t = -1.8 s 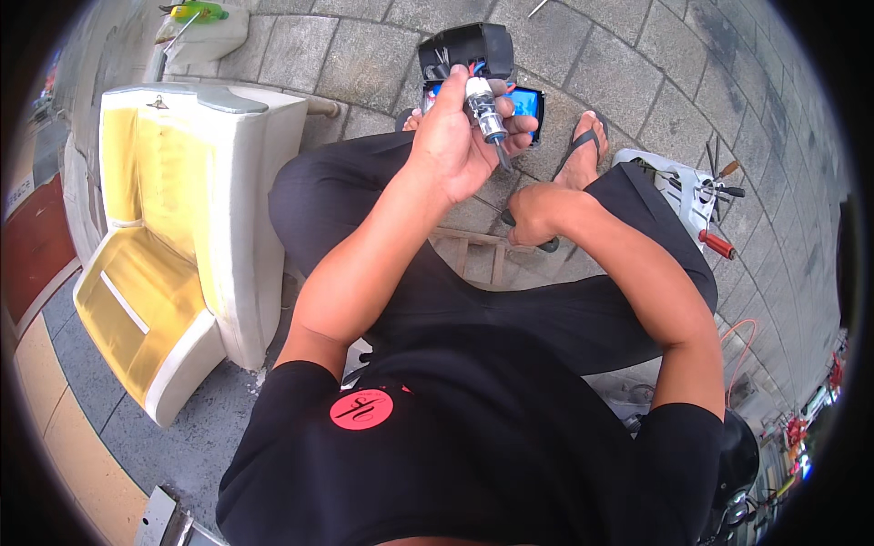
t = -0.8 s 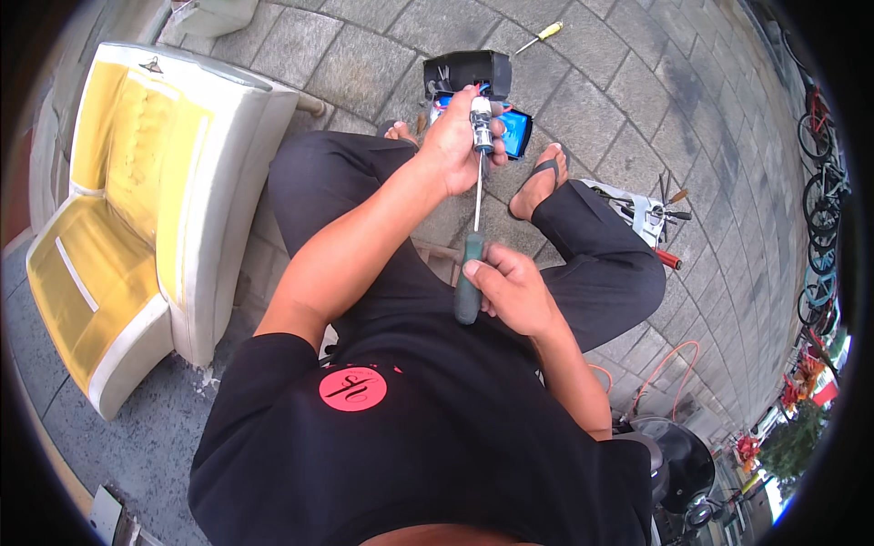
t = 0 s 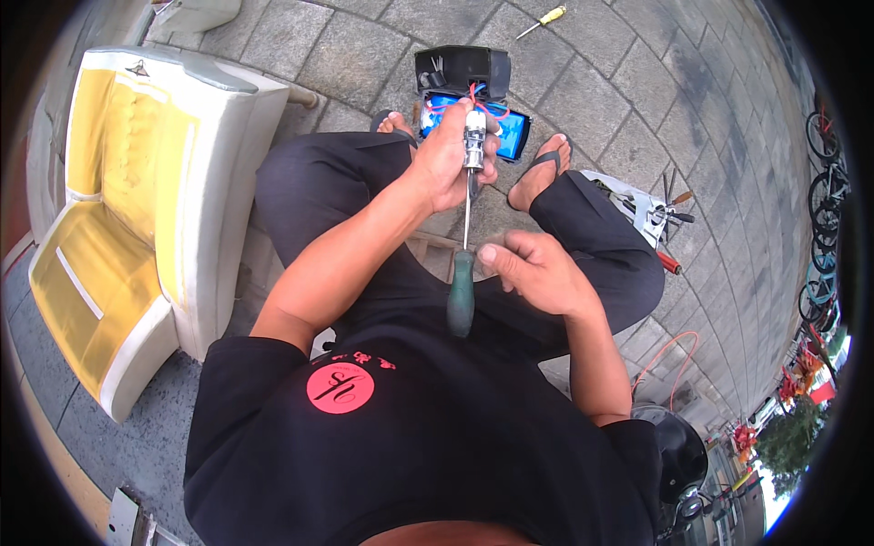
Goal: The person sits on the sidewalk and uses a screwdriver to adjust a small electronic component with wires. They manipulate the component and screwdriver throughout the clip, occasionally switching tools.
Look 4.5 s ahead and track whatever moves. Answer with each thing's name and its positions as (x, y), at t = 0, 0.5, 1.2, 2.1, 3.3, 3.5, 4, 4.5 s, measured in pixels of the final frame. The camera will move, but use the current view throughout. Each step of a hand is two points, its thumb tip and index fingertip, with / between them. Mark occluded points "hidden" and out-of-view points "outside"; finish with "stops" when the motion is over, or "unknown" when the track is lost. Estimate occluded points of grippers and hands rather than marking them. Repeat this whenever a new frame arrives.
silver key lock switch with wires and key: (474, 142) (474, 143) (477, 143) (468, 155) (439, 112) (440, 113) (443, 117) (450, 122)
green-handled screwdriver: (464, 270) (456, 269) (451, 268) hidden (530, 91) stops
black plastic battery end cap: (463, 68) (461, 66) (457, 65) (475, 70) (484, 67) stops
left hand: (468, 98)/(495, 126) (458, 98)/(493, 130) (454, 107)/(490, 136) (451, 113)/(490, 148) (438, 84)/(466, 112) (432, 84)/(468, 111) (433, 86)/(470, 115) (443, 83)/(469, 115)
right hand: (484, 250)/(498, 274) (468, 92)/(483, 137) (473, 99)/(470, 127) (455, 104)/(464, 134) (514, 168)/(518, 163) (479, 173)/(484, 165) (447, 163)/(458, 156) (459, 164)/(473, 164)

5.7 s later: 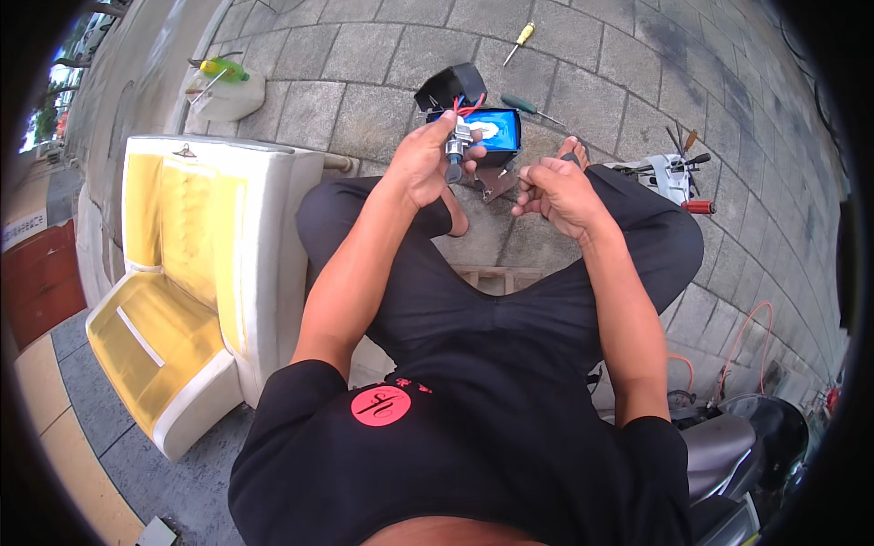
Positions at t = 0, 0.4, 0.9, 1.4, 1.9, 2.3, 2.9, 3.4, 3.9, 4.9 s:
silver key lock switch with wires and key: (457, 143) (443, 147) (440, 146) (447, 145) (448, 144) (450, 141) (452, 139) (445, 144) (444, 156) (445, 144)
yellow-handled screwdriver: (522, 40) (522, 40) (522, 40) (522, 40) (522, 40) (522, 40) (522, 40) (522, 40) (520, 40) (561, 90)
left hand: (444, 108)/(467, 125) (435, 116)/(459, 130) (434, 113)/(459, 128) (436, 117)/(461, 131) (438, 118)/(463, 128) (437, 116)/(463, 126) (435, 117)/(467, 128) (432, 123)/(458, 130) (426, 139)/(458, 145) (436, 124)/(458, 127)
right hand: (521, 170)/(518, 177) (487, 151)/(475, 148) (465, 154)/(465, 147) (466, 153)/(464, 147) (461, 159)/(467, 138) (451, 191)/(469, 132) (450, 191)/(474, 137) (563, 47)/(556, 60) (525, 41)/(547, 44) (606, 90)/(607, 77)

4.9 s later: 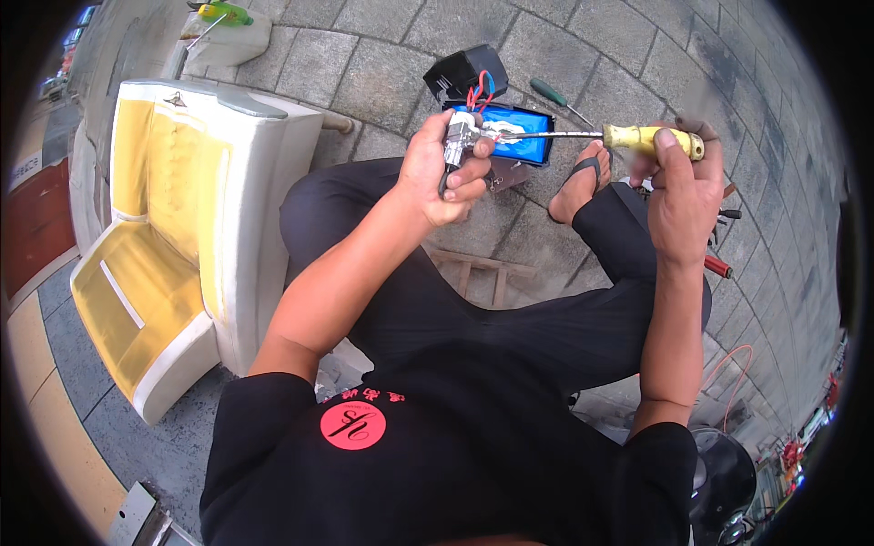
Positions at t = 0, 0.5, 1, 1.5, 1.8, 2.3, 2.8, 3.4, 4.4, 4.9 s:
silver key lock switch with wires and key: (460, 139) (456, 134) (459, 135) (463, 133) (464, 134) (463, 134) (463, 135) (466, 135) (465, 135) (484, 133)
yellow-handled screwdriver: (625, 138) (584, 137) (583, 138) (582, 156) (585, 156) (582, 156) (582, 158) (583, 158) (582, 157) (603, 211)
left hand: (453, 113)/(479, 123) (450, 107)/(475, 119) (451, 107)/(476, 121) (454, 108)/(478, 125) (456, 108)/(483, 125) (453, 108)/(483, 129) (456, 108)/(483, 130) (456, 108)/(486, 132) (456, 109)/(485, 127) (462, 100)/(497, 116)
right hand: (667, 135)/(670, 116) (612, 131)/(623, 114) (612, 135)/(625, 113) (615, 154)/(619, 130) (625, 154)/(621, 126) (618, 154)/(618, 121) (615, 156)/(614, 122) (620, 158)/(623, 123) (614, 154)/(614, 137) (605, 151)/(593, 141)

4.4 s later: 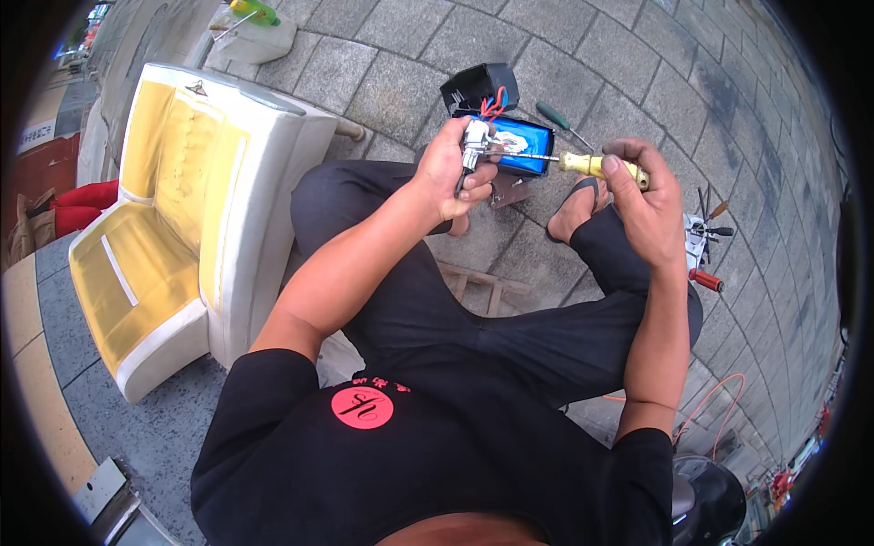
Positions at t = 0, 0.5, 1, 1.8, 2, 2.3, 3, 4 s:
silver key lock switch with wires and key: (474, 143) (492, 143) (498, 140) (494, 146) (495, 147) (496, 146) (499, 150) (503, 146)
yellow-handled screwdriver: (580, 162) (600, 209) (518, 194) (525, 193) (519, 195) (521, 195) (514, 194) hidden
left hand: (468, 118)/(493, 136) (473, 110)/(505, 128) (487, 110)/(507, 123) (485, 111)/(505, 128) (486, 109)/(504, 128) (486, 109)/(507, 127) (490, 115)/(509, 132) (492, 105)/(507, 115)
right hand: (610, 163)/(612, 149) (602, 159)/(592, 151) (496, 185)/(511, 196) (503, 176)/(503, 188) (505, 177)/(508, 185) (504, 179)/(505, 186) stops

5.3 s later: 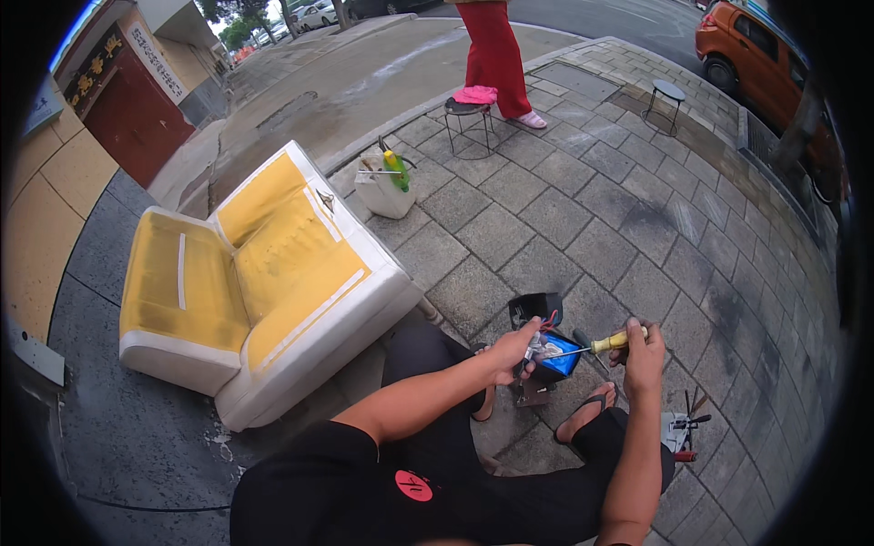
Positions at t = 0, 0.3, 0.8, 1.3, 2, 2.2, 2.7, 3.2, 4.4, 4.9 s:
yellow-handled screwdriver: (606, 343) (601, 342) (599, 343) (598, 344) (597, 343) (597, 342) (619, 342) (578, 370) hidden hidden
right hand: (634, 321)/(630, 323) (629, 323)/(624, 327) (628, 323)/(622, 328) (624, 323)/(619, 330) (619, 341)/(622, 328) (619, 342)/(621, 327) (638, 341)/(640, 334) (569, 385)/(573, 383) (542, 376)/(531, 386) (539, 379)/(533, 387)

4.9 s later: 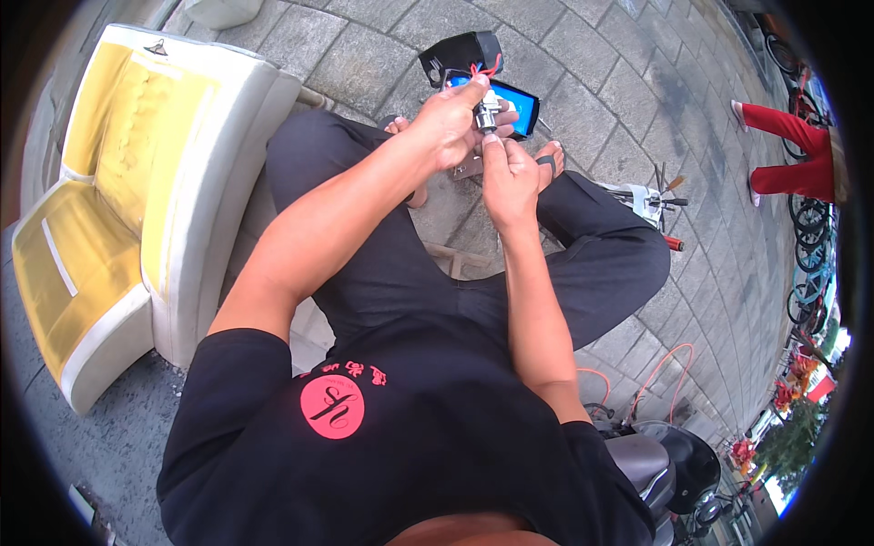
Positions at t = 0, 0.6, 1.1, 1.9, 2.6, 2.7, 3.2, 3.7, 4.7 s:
silver key lock switch with wires and key: (486, 112) (486, 120) (489, 118) (481, 121) (470, 121) (473, 119) (465, 110) (488, 127) (476, 102)
yellow-handled screwdriver: hidden hidden (481, 153) (504, 199) (504, 199) (504, 199) (504, 199) hidden hidden
black plastic battery end cap: (460, 57) (459, 57) (446, 57) (452, 56) (461, 54) (470, 53) (475, 51) (479, 60) (486, 56)
left hand: (483, 78)/(494, 92) (484, 81)/(495, 95) (491, 84)/(495, 96) (474, 71)/(488, 99) (462, 79)/(484, 103) (461, 75)/(481, 101) (467, 72)/(479, 91) (473, 80)/(495, 106) (469, 67)/(487, 86)
right hand: (486, 144)/(479, 156) (495, 140)/(487, 156) (515, 139)/(504, 153) (514, 176)/(526, 188) (486, 199)/(493, 201) (487, 189)/(496, 194) (507, 176)/(510, 178) (428, 291)/(434, 299) (491, 156)/(501, 159)

